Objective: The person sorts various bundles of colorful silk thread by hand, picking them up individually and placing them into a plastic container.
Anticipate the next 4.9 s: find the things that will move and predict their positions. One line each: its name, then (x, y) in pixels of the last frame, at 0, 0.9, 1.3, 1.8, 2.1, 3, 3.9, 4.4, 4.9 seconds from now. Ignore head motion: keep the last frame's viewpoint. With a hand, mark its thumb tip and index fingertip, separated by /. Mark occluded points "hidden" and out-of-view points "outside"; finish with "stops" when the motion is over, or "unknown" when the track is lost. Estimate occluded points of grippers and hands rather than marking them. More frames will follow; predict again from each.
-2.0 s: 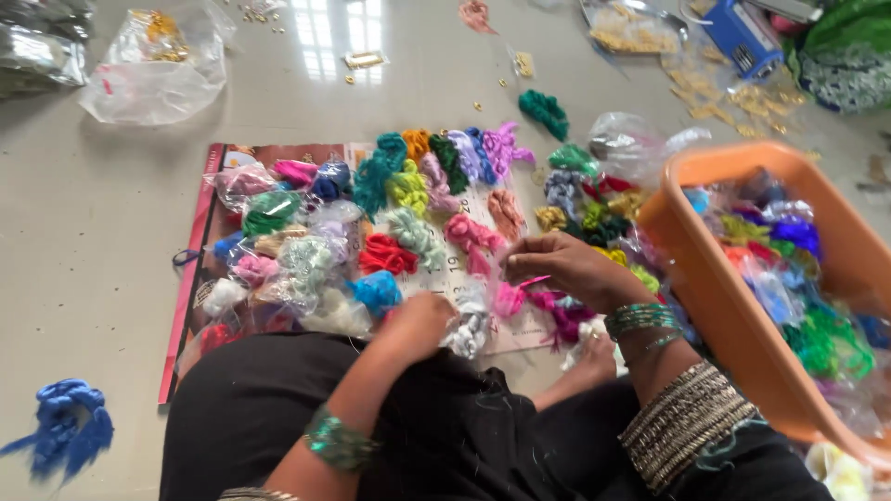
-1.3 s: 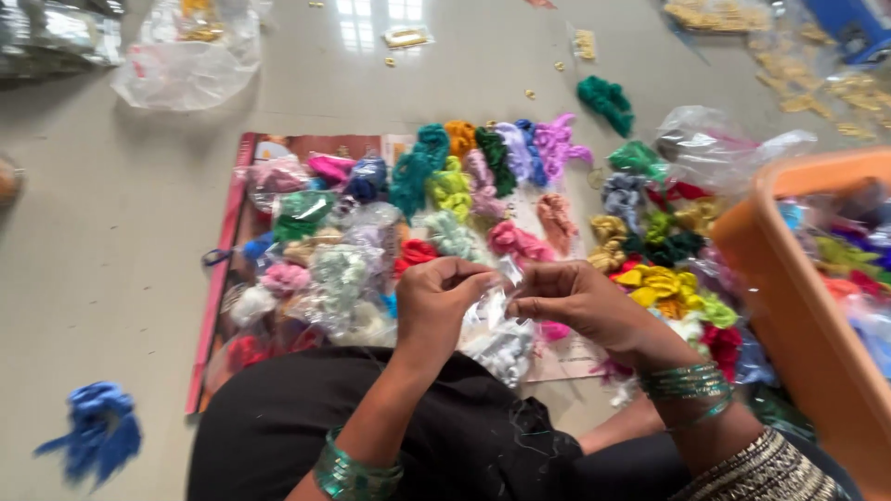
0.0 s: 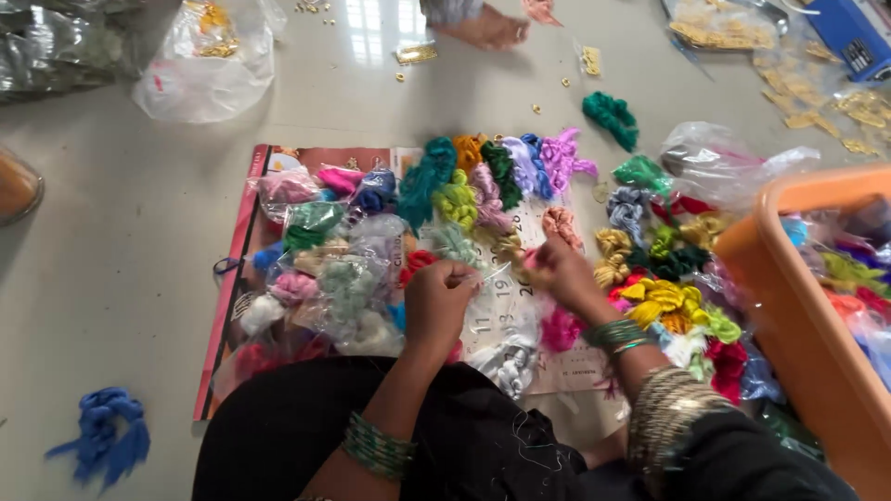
pink silk thread bundle: (535, 264) (565, 282) (614, 276) (536, 287) (514, 288) (565, 269) (559, 275) (550, 282) (534, 293)
small clear plastic pouch: (490, 280) (464, 244) (465, 248) (468, 277) (443, 269) (509, 280) (505, 273) (506, 275) (510, 295)
pale yellow silk thread bundle: (510, 250) (524, 351) stops
left hand: (477, 279)/(474, 278) (476, 273)/(484, 268) (477, 274)/(480, 271) (482, 289)/(506, 286) (463, 282)/(478, 283) (493, 281)/(502, 275) (484, 273)/(479, 263) (490, 278)/(486, 267) (509, 308)/(507, 289)
right hand: (529, 272)/(537, 261) (565, 275)/(563, 268) (647, 237)/(654, 224) (543, 268)/(518, 264) (537, 278)/(522, 256) (532, 291)/(525, 278) (560, 270)/(535, 273) (549, 284)/(522, 282) (527, 314)/(528, 289)

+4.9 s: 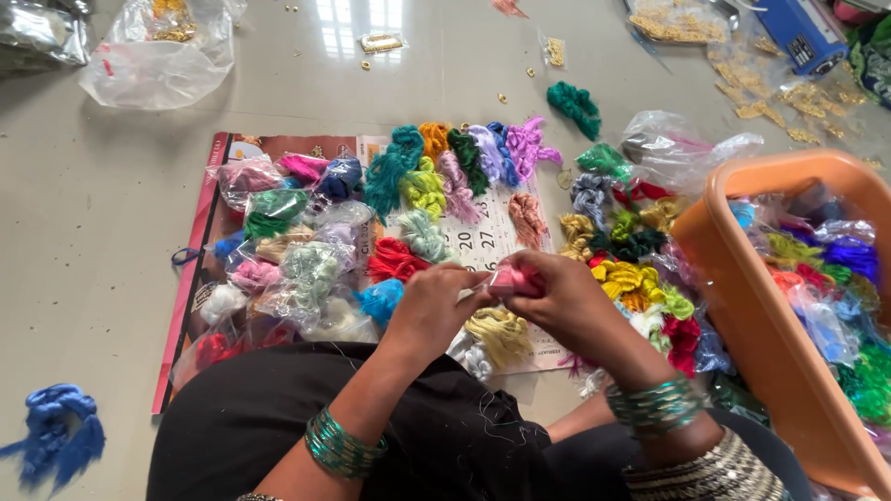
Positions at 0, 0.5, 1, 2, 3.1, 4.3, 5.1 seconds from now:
pink silk thread bundle: (514, 280) (515, 289) (494, 300) (467, 277) (462, 282) (302, 223) (296, 236)
small clear plastic pouch: (490, 281) (500, 290) (491, 300) (479, 275) (464, 285) (302, 223) (296, 236)
left hand: (489, 294)/(487, 276) (495, 301)/(507, 294) (482, 271)/(497, 267) (493, 294)/(503, 277) (479, 279)/(491, 253) (282, 240)/(281, 234) (485, 383)/(491, 368)
right hand: (506, 300)/(508, 276) (504, 285)/(501, 270) (500, 305)/(492, 275) (541, 274)/(505, 266) (496, 299)/(475, 284) (560, 256)/(555, 239) (484, 381)/(483, 369)

